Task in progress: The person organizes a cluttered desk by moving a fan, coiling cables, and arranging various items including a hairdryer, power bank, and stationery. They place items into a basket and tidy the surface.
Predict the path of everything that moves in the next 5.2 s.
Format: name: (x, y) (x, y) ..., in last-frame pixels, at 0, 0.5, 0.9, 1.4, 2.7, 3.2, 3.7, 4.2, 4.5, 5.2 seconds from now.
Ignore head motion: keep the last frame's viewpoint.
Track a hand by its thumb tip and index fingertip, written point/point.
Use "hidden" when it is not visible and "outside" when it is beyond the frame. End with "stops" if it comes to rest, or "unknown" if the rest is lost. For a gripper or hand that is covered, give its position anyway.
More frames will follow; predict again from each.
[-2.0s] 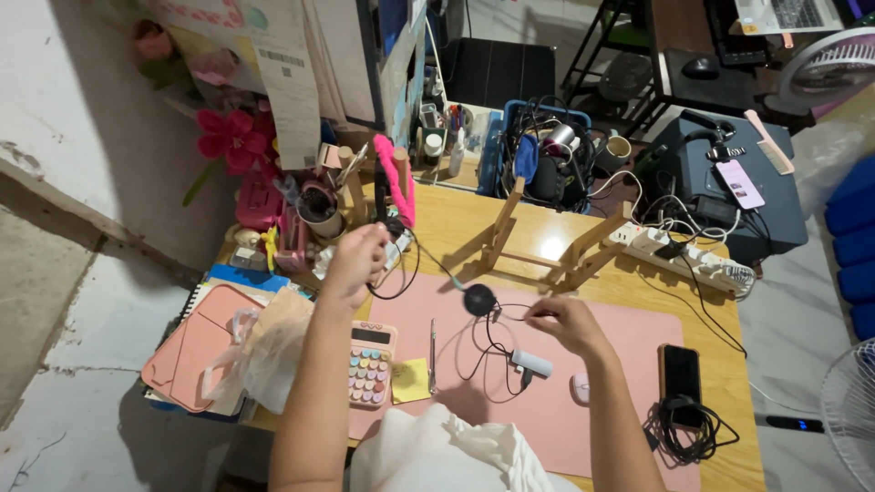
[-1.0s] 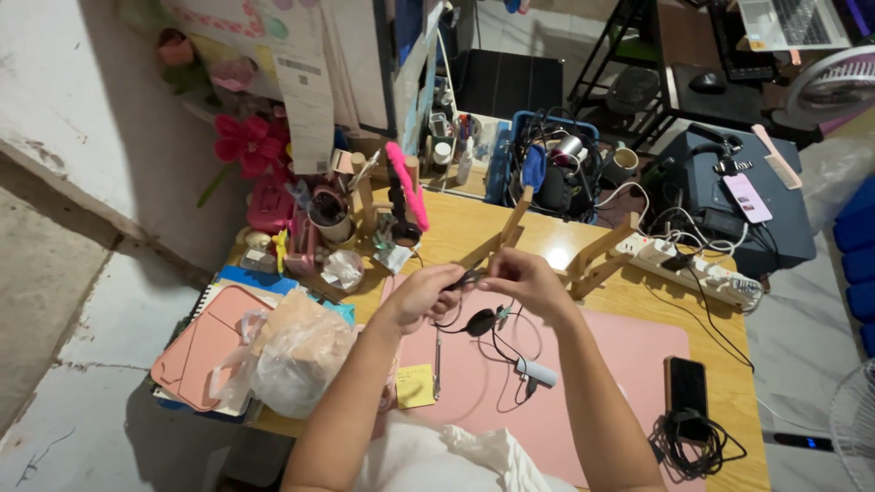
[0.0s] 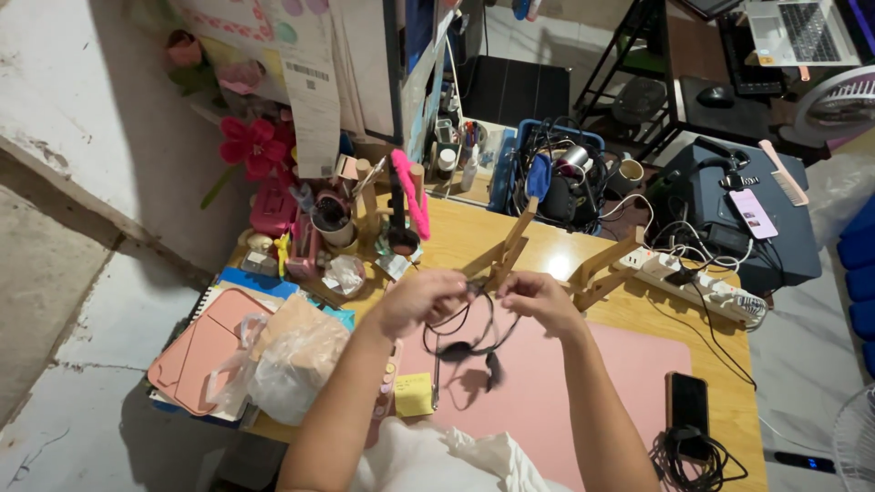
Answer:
black cable with grey USB hub: (468, 328) (430, 257) (451, 289) (457, 311) (459, 276) (453, 285) (449, 297) (436, 211) (430, 206) (439, 211)
left hand: (459, 285)/(465, 300) (347, 211)/(359, 211) (458, 263)/(464, 274) (460, 296)/(454, 296) (426, 241)/(430, 253) (412, 232)/(419, 243) (475, 257)/(472, 270) (416, 174)/(417, 171) (405, 171)/(404, 165) (343, 325)/(308, 286)
right hand: (505, 298)/(505, 294) (512, 298)/(511, 303) (473, 318)/(474, 323) (494, 328)/(498, 321) (525, 308)/(523, 310) (522, 319)/(518, 319) (470, 271)/(464, 244) (443, 164)/(438, 160) (427, 161)/(422, 159) (428, 297)/(423, 285)

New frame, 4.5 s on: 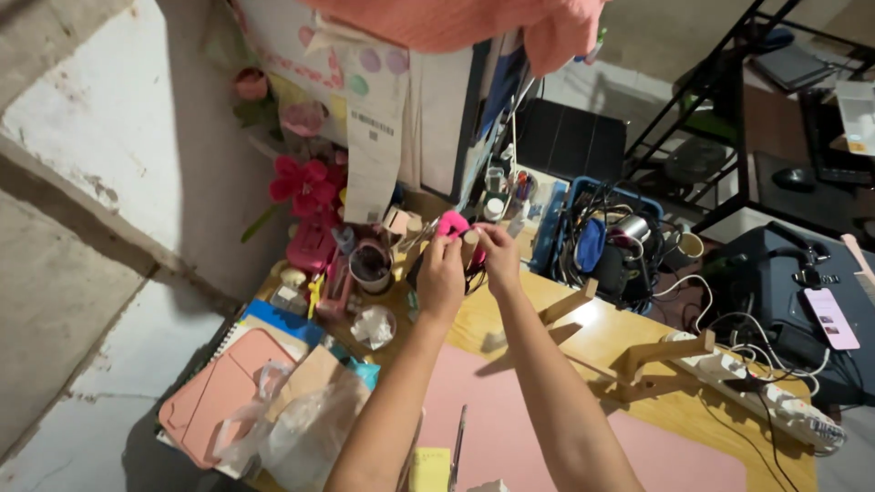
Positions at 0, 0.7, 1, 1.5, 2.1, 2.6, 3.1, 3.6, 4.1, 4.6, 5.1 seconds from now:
black cable with grey USB hub: (473, 273) (488, 285) stops
plastic bag with brown paper: (308, 421) (308, 421) (315, 434) (491, 430) outside outside outside outside hidden hidden hidden
pink calculator: (387, 482) (387, 482) (387, 482) (387, 482) (387, 482) (387, 482) (387, 482) (387, 482) (387, 482) (387, 482) outside
yellow sticky note pad: (431, 469) (431, 469) (431, 469) (431, 469) (431, 469) (431, 469) (431, 469) (431, 469) (431, 469) (431, 469) outside
left hand: (458, 250)/(457, 242) (365, 409)/(336, 360) (356, 451)/(318, 405) outside outside outside outside outside outside outside outside
right hand: (479, 232)/(475, 229) (459, 380)/(455, 364) (426, 429)/(421, 415) (525, 440)/(512, 430) outside outside outside outside outside outside outside

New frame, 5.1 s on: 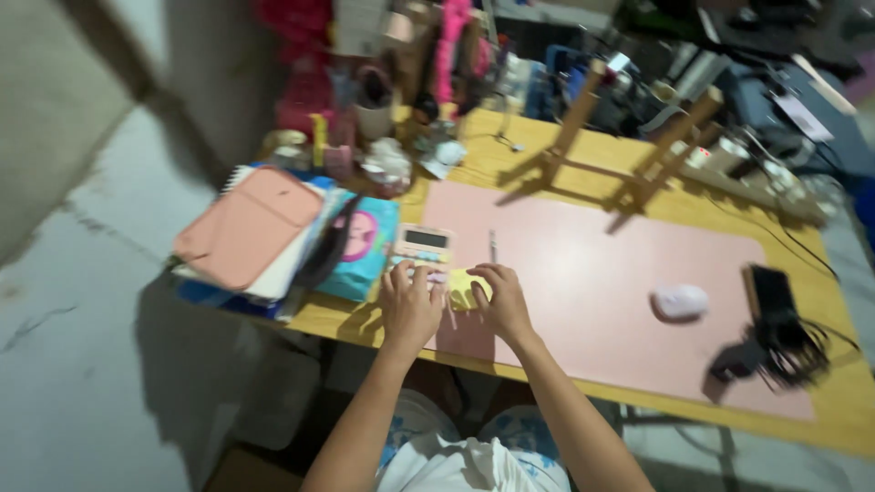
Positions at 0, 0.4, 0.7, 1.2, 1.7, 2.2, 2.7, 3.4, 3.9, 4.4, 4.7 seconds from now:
pink calculator: (421, 260) (398, 269) stops
stack of notebooks with pink tablet case: (249, 230) (258, 243) (272, 251) (276, 253) (275, 255) (305, 244) (312, 243) (301, 249) (300, 247) (286, 256) (274, 256)
black comb: (325, 253) (325, 253) (340, 254) (464, 227) (486, 216) stops
teal wet wipes pack: (357, 246) (357, 246) (357, 246) (357, 246) (357, 246) (357, 246) (375, 261) stops
left hand: (439, 290)/(430, 272) (283, 273)/(256, 257) (286, 293)/(258, 286) (184, 263)/(185, 263) (194, 264)/(206, 269) (235, 259)/(239, 251) (245, 256)/(235, 247) (218, 262)/(242, 271) (214, 279)/(230, 274) (184, 298)/(208, 282) (178, 293)/(187, 278)
right hand: (474, 286)/(471, 273) (338, 307)/(328, 269) (340, 299)/(313, 282) (392, 267)/(386, 233) (287, 279)/(310, 264) (314, 254)/(334, 231) (378, 251)/(410, 217) (318, 276)/(340, 255) (325, 256)/(351, 245) (316, 275)/(326, 265) (322, 279)/(334, 269)

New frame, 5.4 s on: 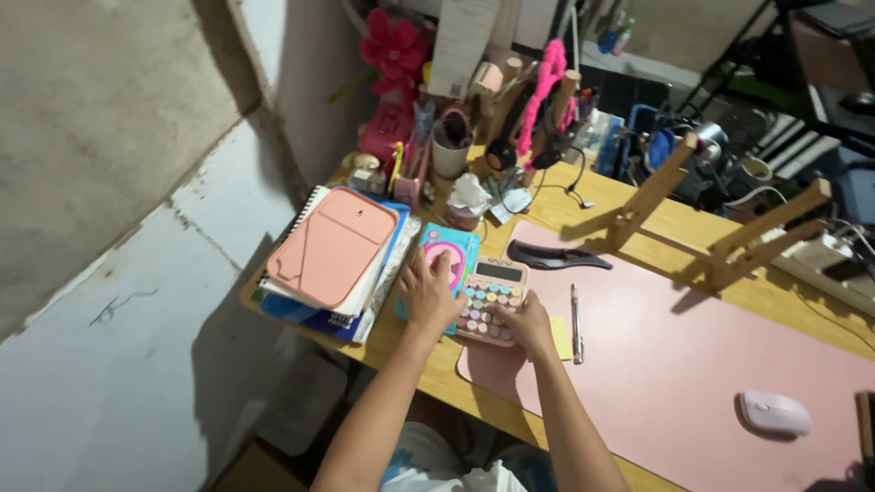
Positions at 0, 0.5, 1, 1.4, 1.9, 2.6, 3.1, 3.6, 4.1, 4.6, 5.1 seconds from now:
pink calculator: (492, 301) (450, 244) (325, 245) (346, 244) (336, 231) stops
yellow sticky note pad: (559, 338) (559, 338) (559, 338) (559, 338) (545, 316) (475, 274) (346, 239) (334, 239) stops
crumpled white tissue: (468, 194) (468, 194) (468, 194) (468, 194) (468, 194) (468, 194) (468, 194) (463, 188) (491, 201) (498, 236) (495, 235)
left hand: (461, 292)/(446, 252) (385, 266)/(352, 220) (299, 251)/(287, 246) (316, 256)/(298, 236) (529, 318)/(525, 294) (467, 271)/(447, 250) (323, 234)/(321, 229) (412, 226)/(410, 218) (442, 201)/(442, 195) (437, 201)/(437, 205) (434, 213)/(441, 211)
right hand: (494, 308)/(515, 301) (484, 260)/(493, 236) (366, 257)/(351, 237) (372, 275)/(390, 245) (544, 331)/(557, 306) (486, 297)/(505, 276) (358, 254)/(361, 242) (456, 199)/(478, 170) (490, 205)/(505, 191) (495, 243)/(506, 220) (491, 234)/(496, 215)

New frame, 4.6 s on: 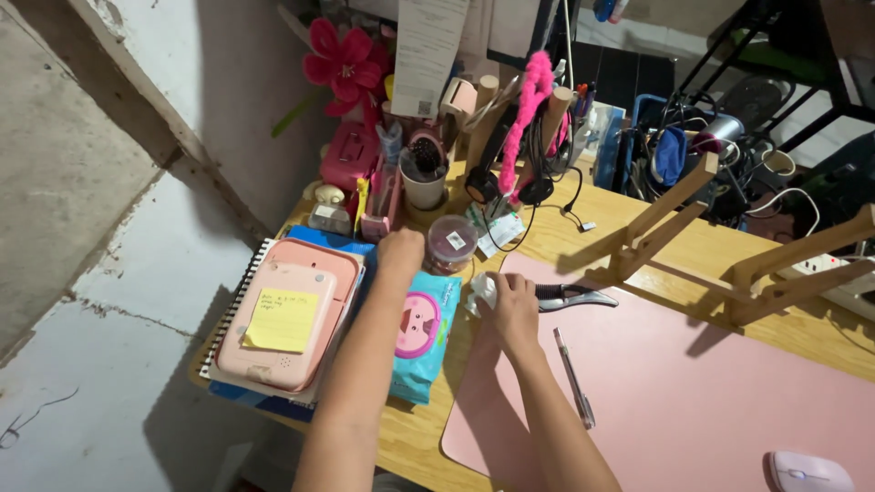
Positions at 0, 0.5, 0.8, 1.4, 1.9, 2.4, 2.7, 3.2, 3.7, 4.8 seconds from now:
white translucent pen: hidden (444, 280) (470, 275) (474, 261) (488, 352) stops
left hand: (412, 243)/(412, 246) (406, 266)/(415, 261) (453, 282)/(447, 269) (435, 269)/(432, 248) (412, 251)/(411, 255) (417, 246)/(419, 248) (377, 195)/(381, 190) (427, 222)/(428, 218) (436, 220)/(436, 204) (458, 216)/(416, 164)
right hand: (479, 301)/(489, 273) (472, 297)/(476, 274) (476, 275)/(495, 251) (469, 279)/(477, 241) (481, 308)/(485, 275) (465, 296)/(468, 269) (462, 279)/(466, 257) (447, 267)/(452, 234) (458, 261)/(463, 239) (461, 270)/(462, 248)

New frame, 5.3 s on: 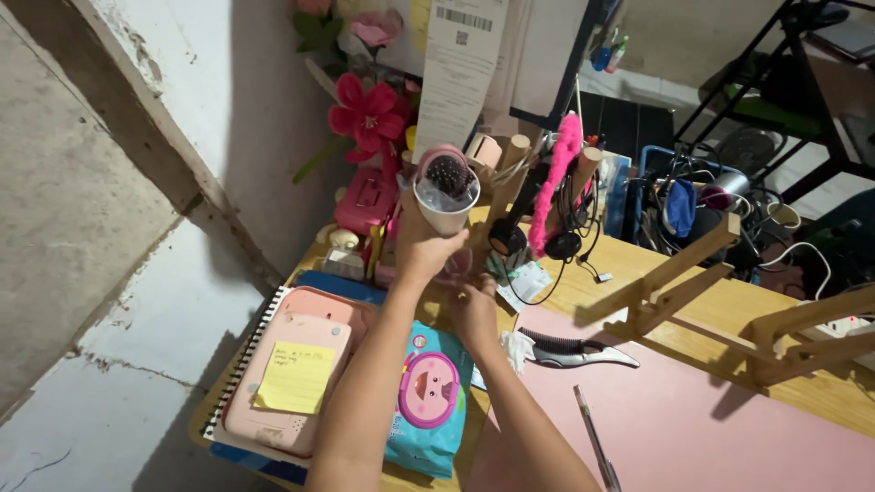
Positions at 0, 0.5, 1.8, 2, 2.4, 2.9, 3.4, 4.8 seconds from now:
small round plastic container: (455, 269) (455, 269) (437, 276) stops
white cup holding a hairbrush: (446, 198) (443, 206) (442, 232) stops
small clear plastic wrapper: (440, 200) (440, 200) (469, 130) (470, 127) (488, 154) (484, 273) (497, 275) (500, 277)
left hand: (467, 229)/(423, 182) (468, 237)/(419, 190) (435, 174)/(434, 172) (421, 145)/(423, 147) (445, 157)/(447, 158) (455, 261)/(445, 256) (424, 295)/(419, 288) (409, 242)/(408, 241)
right hand: (453, 290)/(450, 276) (461, 271)/(475, 249) (533, 124)/(532, 123) (537, 136)/(543, 120) (525, 188)/(534, 162) (523, 270)/(505, 254) (522, 286)/(516, 270) (556, 268)/(538, 264)

